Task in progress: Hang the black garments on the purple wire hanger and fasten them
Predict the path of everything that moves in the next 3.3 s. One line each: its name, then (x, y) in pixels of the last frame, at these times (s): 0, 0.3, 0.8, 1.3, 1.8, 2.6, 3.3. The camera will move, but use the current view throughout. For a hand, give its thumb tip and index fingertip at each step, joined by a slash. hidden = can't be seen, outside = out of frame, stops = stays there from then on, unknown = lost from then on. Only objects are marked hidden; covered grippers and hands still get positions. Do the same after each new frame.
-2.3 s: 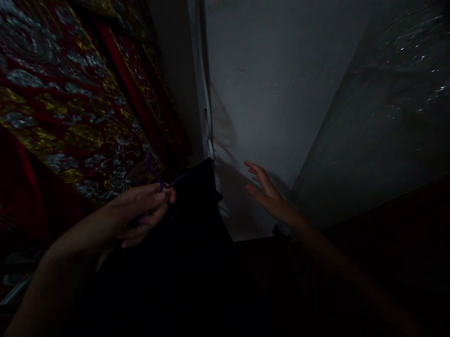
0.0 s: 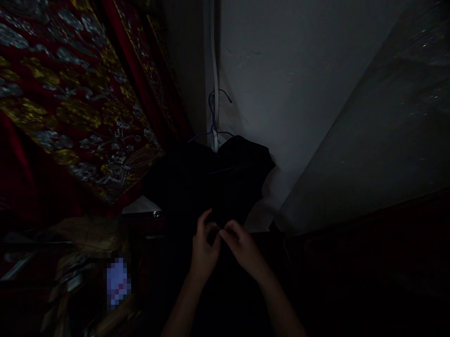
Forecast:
black sleeveless zip garment: (214, 211) (215, 211) (215, 212) (210, 212) (218, 222) (215, 225) (231, 264)
left hand: (219, 231)/(210, 212) (217, 229)/(201, 208) (216, 233)/(206, 215) (219, 238)/(219, 221) (217, 164)/(221, 156) (186, 209)/(188, 214) (223, 226)/(232, 219)
right hand: (219, 232)/(221, 234) (220, 227)/(221, 229) (221, 228)/(221, 234) (228, 170)/(231, 176) (228, 155)/(231, 166) (235, 210)/(234, 218) unknown

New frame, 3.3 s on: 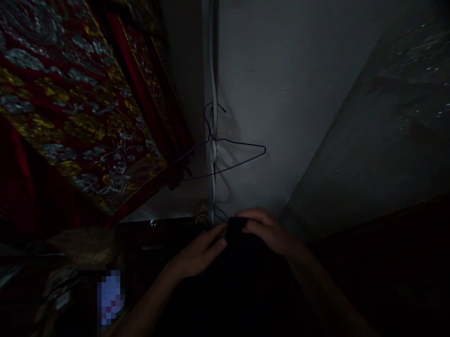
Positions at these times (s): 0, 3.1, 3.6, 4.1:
black sleeveless zip garment: (232, 276) (200, 260) (216, 225) (208, 223)
purple wire hanger: (213, 141) (209, 181) (221, 130) (223, 143)
left hand: (223, 236)/(232, 229) (220, 173)/(234, 171) (189, 206)/(186, 200) unknown

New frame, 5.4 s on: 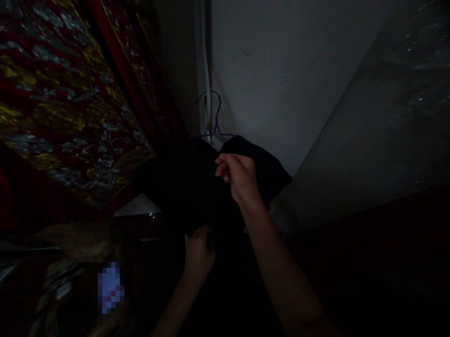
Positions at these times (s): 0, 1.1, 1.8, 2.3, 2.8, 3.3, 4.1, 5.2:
black sleeveless zip garment: (207, 215) (197, 231) (223, 270) (233, 250) (234, 256) (202, 252) (209, 253) (229, 232)
left hand: (208, 238)/(213, 238) (151, 200)/(154, 206) (216, 215)/(222, 208) (227, 222)/(228, 201) (227, 242)/(229, 225) (178, 220)/(182, 220) (176, 167)/(190, 163) (166, 156)/(178, 149)
right hand: (220, 157)/(217, 166) (219, 223)/(217, 234) (234, 216)/(231, 224) (232, 161)/(229, 168) unknown

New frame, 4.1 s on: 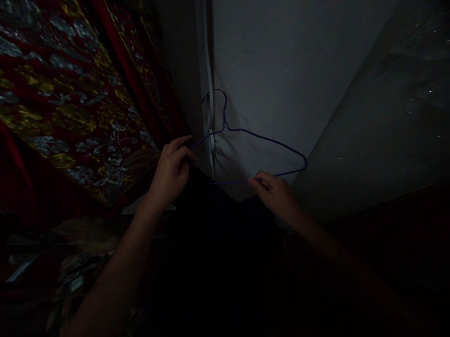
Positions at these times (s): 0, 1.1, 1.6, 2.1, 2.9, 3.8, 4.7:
black sleeveless zip garment: (214, 248) (233, 228) (228, 220) (228, 216) (208, 237) (215, 209) (217, 220)
purple wire hanger: (226, 132) (217, 130) (216, 132) (218, 132) (189, 158) (210, 107) (208, 131)
left hand: (182, 166)/(195, 161) (172, 155)/(183, 149) (182, 156)/(189, 152) (170, 159)/(173, 163) (198, 160)/(206, 163) (144, 182)/(148, 178) (211, 224)/(208, 230)
right hand: (247, 182)/(253, 187) (298, 169)/(318, 168) unknown

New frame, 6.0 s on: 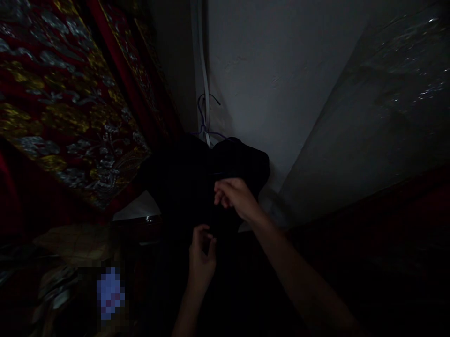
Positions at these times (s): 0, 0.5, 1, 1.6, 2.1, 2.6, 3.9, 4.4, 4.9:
black sleeveless zip garment: (204, 215) (213, 223) (209, 228) (210, 231) (222, 272) (218, 247) (217, 225) (221, 223) (225, 218)
left hand: (214, 238)/(209, 230) (206, 174)/(205, 161) (195, 147)/(195, 153) (166, 215)/(169, 212) (214, 214)/(219, 200) (202, 227)/(200, 225) (170, 156)/(178, 149) (166, 160)/(168, 149) (170, 165)/(170, 153)
right hand: (213, 181)/(215, 190) (216, 156)/(216, 168) (213, 178)/(215, 187) (229, 224)/(227, 232) (218, 231)/(211, 231) (250, 164)/(245, 161) (263, 147)/(257, 140) unknown

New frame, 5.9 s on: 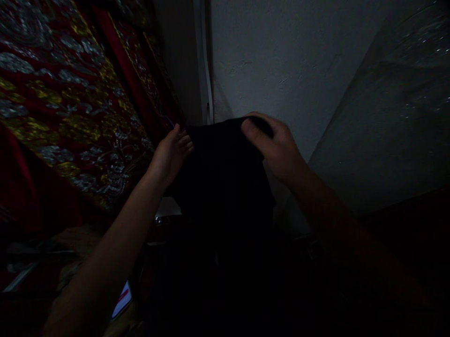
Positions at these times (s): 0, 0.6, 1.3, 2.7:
black sleeveless zip garment: (225, 215) (179, 257) (221, 225) (222, 221)
purple wire hanger: (171, 124) (162, 194) (216, 124) (217, 136)
left hand: (180, 125)/(192, 131) (160, 209)/(171, 204) (213, 213)/(222, 191) (218, 247)/(218, 230)
right hand: (247, 126)/(238, 135) (234, 184)/(234, 190) (287, 143)/(282, 148) (222, 234)/(228, 257)

